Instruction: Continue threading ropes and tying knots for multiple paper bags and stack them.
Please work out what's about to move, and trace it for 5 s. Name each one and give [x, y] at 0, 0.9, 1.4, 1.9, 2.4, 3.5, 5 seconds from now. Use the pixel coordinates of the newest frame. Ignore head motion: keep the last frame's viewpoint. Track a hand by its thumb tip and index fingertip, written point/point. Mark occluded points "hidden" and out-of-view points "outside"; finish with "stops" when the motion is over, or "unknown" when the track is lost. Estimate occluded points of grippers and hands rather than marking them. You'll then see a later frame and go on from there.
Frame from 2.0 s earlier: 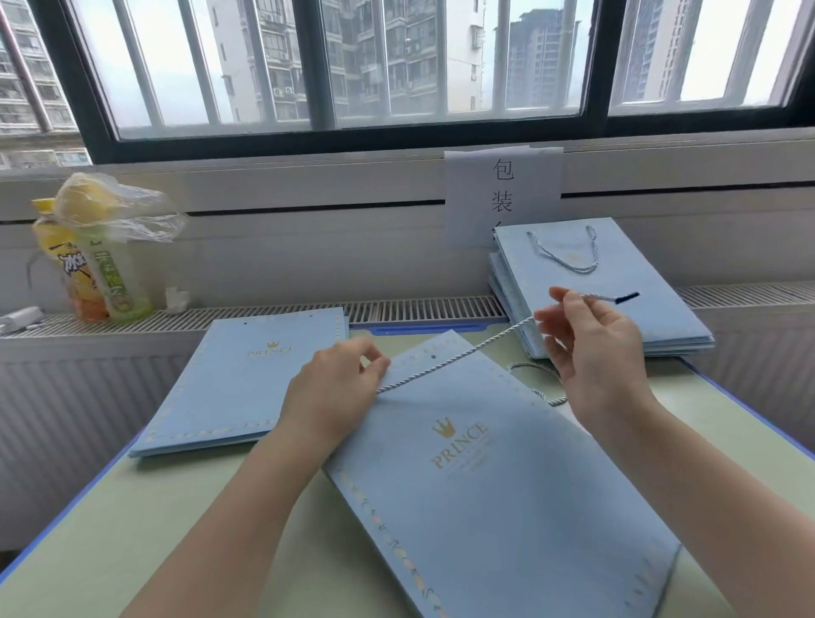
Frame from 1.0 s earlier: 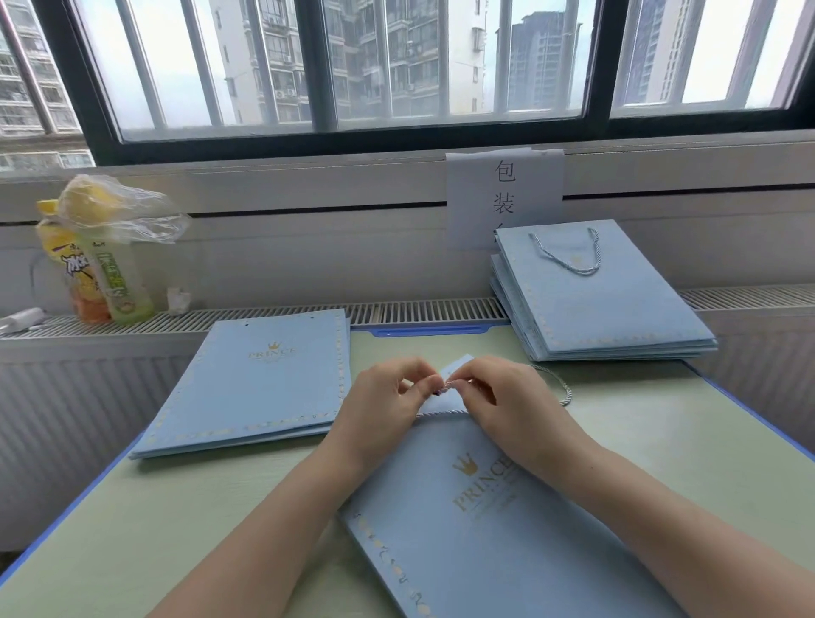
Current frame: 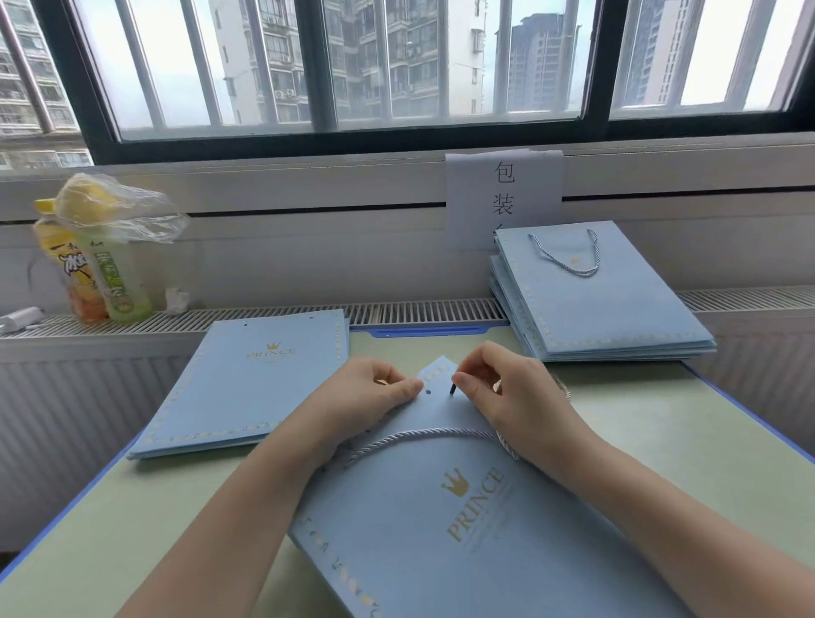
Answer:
light blue PRINCE paper bag: [497, 529] [491, 537] [491, 537] [491, 537] [492, 535] [489, 532] [495, 458]
twisted silver-blue rope with black tips: [458, 433] [457, 446] [455, 449] [455, 446] [451, 441] [444, 433] [498, 380]
left hand: [425, 377]/[413, 395] [424, 398]/[420, 408] [420, 398]/[425, 405] [429, 395]/[431, 404] [423, 392]/[432, 404] [415, 400]/[437, 402] [367, 347]/[366, 367]
right hand: [454, 374]/[457, 383] [442, 387]/[441, 388] [440, 391]/[421, 398] [442, 387]/[429, 390] [441, 379]/[426, 387] [441, 383]/[432, 378] [509, 313]/[496, 312]

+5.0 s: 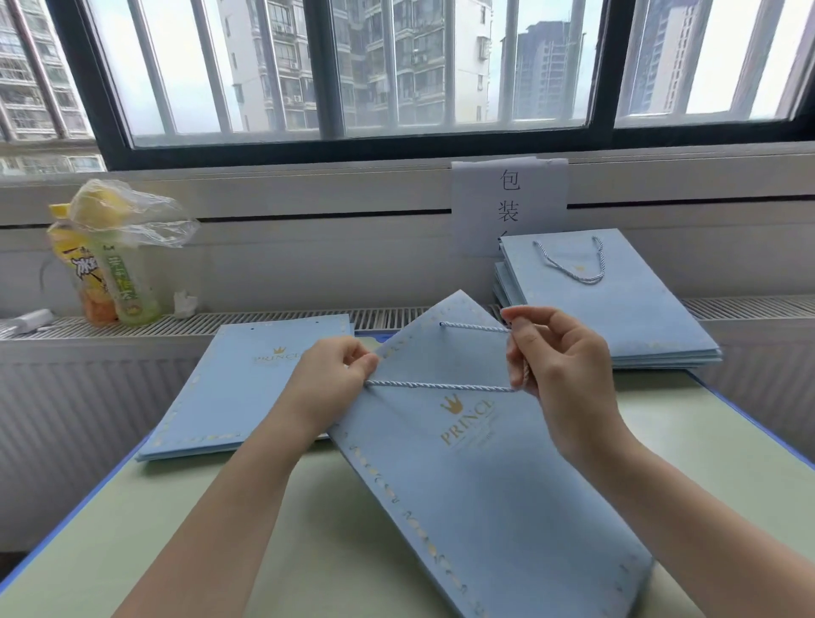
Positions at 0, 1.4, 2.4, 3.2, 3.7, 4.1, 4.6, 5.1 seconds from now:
light blue PRINCE paper bag: [499, 465] [404, 342] [364, 345] [458, 467] [515, 529] [526, 513] [536, 535] [528, 540]
twisted silver-blue rope with black tips: hidden [514, 436] [523, 435] [571, 329] [525, 377] [503, 353] [503, 428] [668, 487]
left hand: [372, 353]/[371, 373] [337, 303]/[368, 311] [314, 321]/[321, 319] [413, 382]/[423, 360] [437, 420]/[436, 431] [416, 398]/[407, 412] [423, 364]/[418, 386] [447, 406]/[454, 409]
right hand: [514, 320]/[502, 319] [505, 358]/[463, 335] [492, 412]/[512, 416] [583, 276]/[567, 281] [516, 326]/[496, 317] [508, 356]/[478, 300] [470, 350]/[464, 397] [453, 388]/[452, 399]

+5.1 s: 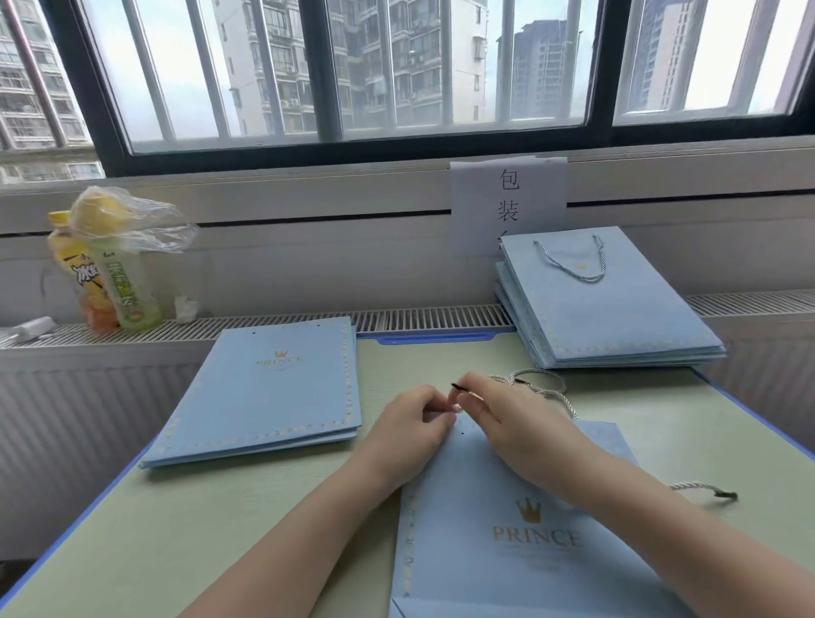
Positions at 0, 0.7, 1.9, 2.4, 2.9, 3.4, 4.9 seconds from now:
light blue PRINCE paper bag: [535, 542] [514, 541] [509, 543] [508, 545] [510, 546] [516, 541] [473, 520]
twisted silver-blue rope with black tips: [675, 487] [683, 498] [689, 508] [682, 505] [556, 507] [468, 414] [464, 355]
left hand: [450, 407]/[458, 410] [433, 389]/[405, 414] [425, 370]/[391, 400] [429, 370]/[409, 408] [425, 348]/[421, 420] [433, 361]/[423, 421] [359, 373]/[336, 390]
right hand: [456, 389]/[455, 401] [441, 424]/[441, 427] [420, 410]/[413, 398] [423, 422]/[420, 402] [421, 422]/[430, 392] [428, 422]/[442, 411] [483, 330]/[493, 381]

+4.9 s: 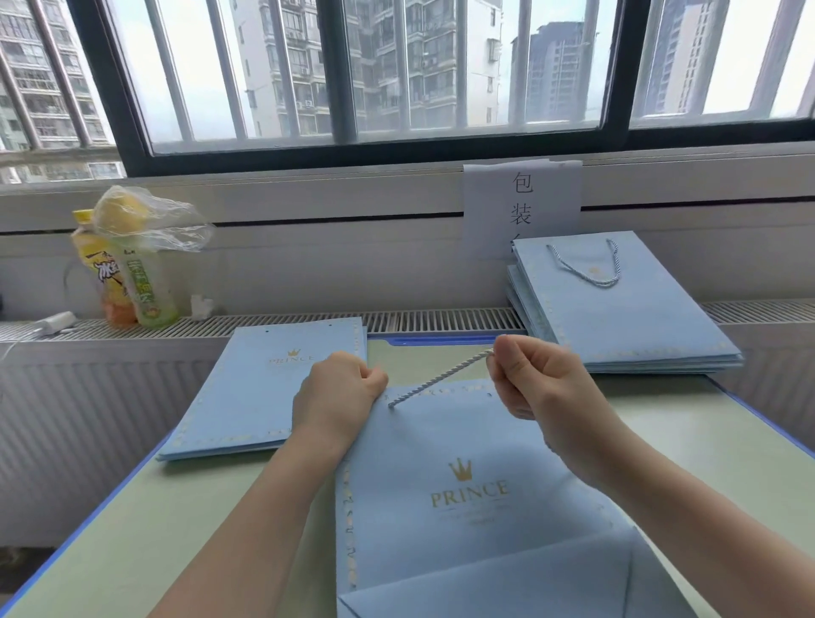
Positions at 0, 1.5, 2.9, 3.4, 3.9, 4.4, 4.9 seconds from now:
light blue PRINCE paper bag: [484, 522] [500, 527] [486, 546] [481, 548] stops
twisted silver-blue rope with black tips: [478, 358] [522, 348] [454, 467] [442, 471] [436, 475] [431, 487] [428, 494]
left hand: [370, 374]/[348, 389] [421, 372]/[426, 393] [445, 400]/[430, 416] [432, 384]/[439, 404] [425, 387]/[438, 401] [431, 382]/[425, 410] [416, 393]/[425, 420]
right hand: [495, 334]/[505, 384] [581, 294]/[547, 292] [475, 396]/[475, 403] [466, 395]/[468, 399] [455, 396]/[454, 404] [452, 399]/[449, 401] [445, 420]/[440, 419]

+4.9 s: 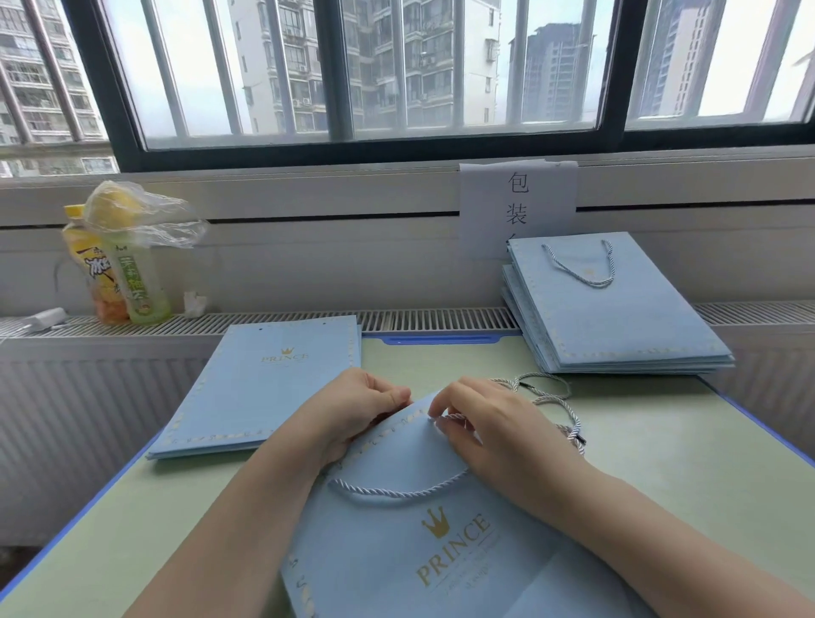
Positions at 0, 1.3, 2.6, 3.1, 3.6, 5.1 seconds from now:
light blue PRINCE paper bag: [469, 548] [461, 547] [494, 426] [468, 362] [443, 300] [620, 297]
twisted silver-blue rope with black tips: hidden hidden hidden hidden [470, 265] [611, 281]
twisted silver-blue rope with black tips: [420, 493] [504, 570] [516, 370] hidden hidden hidden
left hand: [410, 391]/[418, 419] [462, 389]/[407, 409] [398, 344]/[421, 355] unknown
right hand: [438, 419]/[433, 418] [467, 369]/[495, 409] [589, 337]/[572, 341] unknown

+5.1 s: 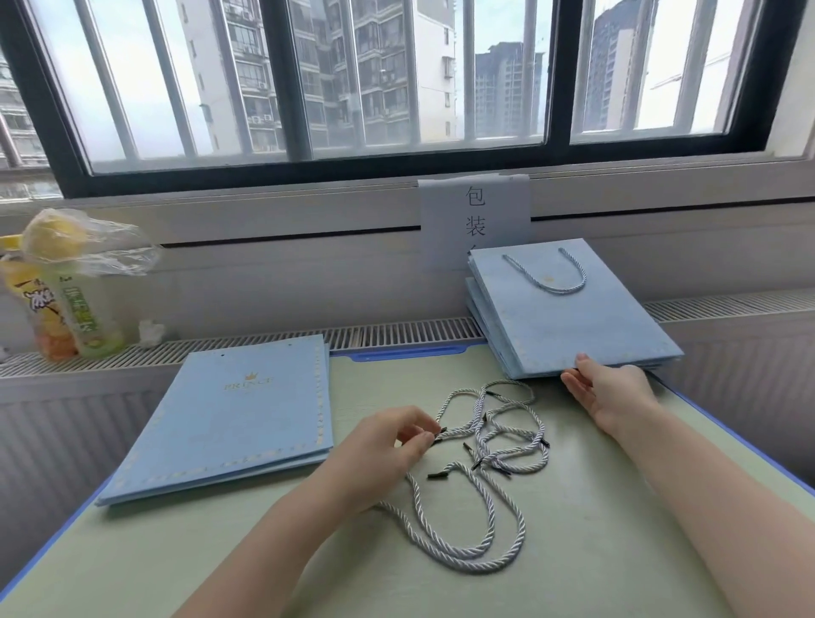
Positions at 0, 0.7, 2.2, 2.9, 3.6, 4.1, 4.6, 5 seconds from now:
light blue PRINCE paper bag: [232, 413] [232, 413] [347, 413] [440, 460] [491, 551] [498, 555] stops
twisted silver-blue rope with black tips: [465, 408] [455, 408] [486, 470] [516, 356] [570, 427] [569, 425] [568, 427] [569, 453]
left hand: [431, 428]/[444, 425] [424, 436]/[431, 416] [484, 413]/[439, 438] [321, 360]/[298, 353] [402, 413]/[408, 418] [423, 419]/[439, 412] [413, 424]/[419, 428] [413, 427]/[420, 434]
right hand: [575, 355]/[579, 362] [551, 351]/[539, 346] [438, 363]/[449, 409] [498, 329]/[474, 354] [422, 404]/[397, 406] [446, 401]/[432, 395] [427, 423]/[423, 424] [413, 443]/[414, 447]

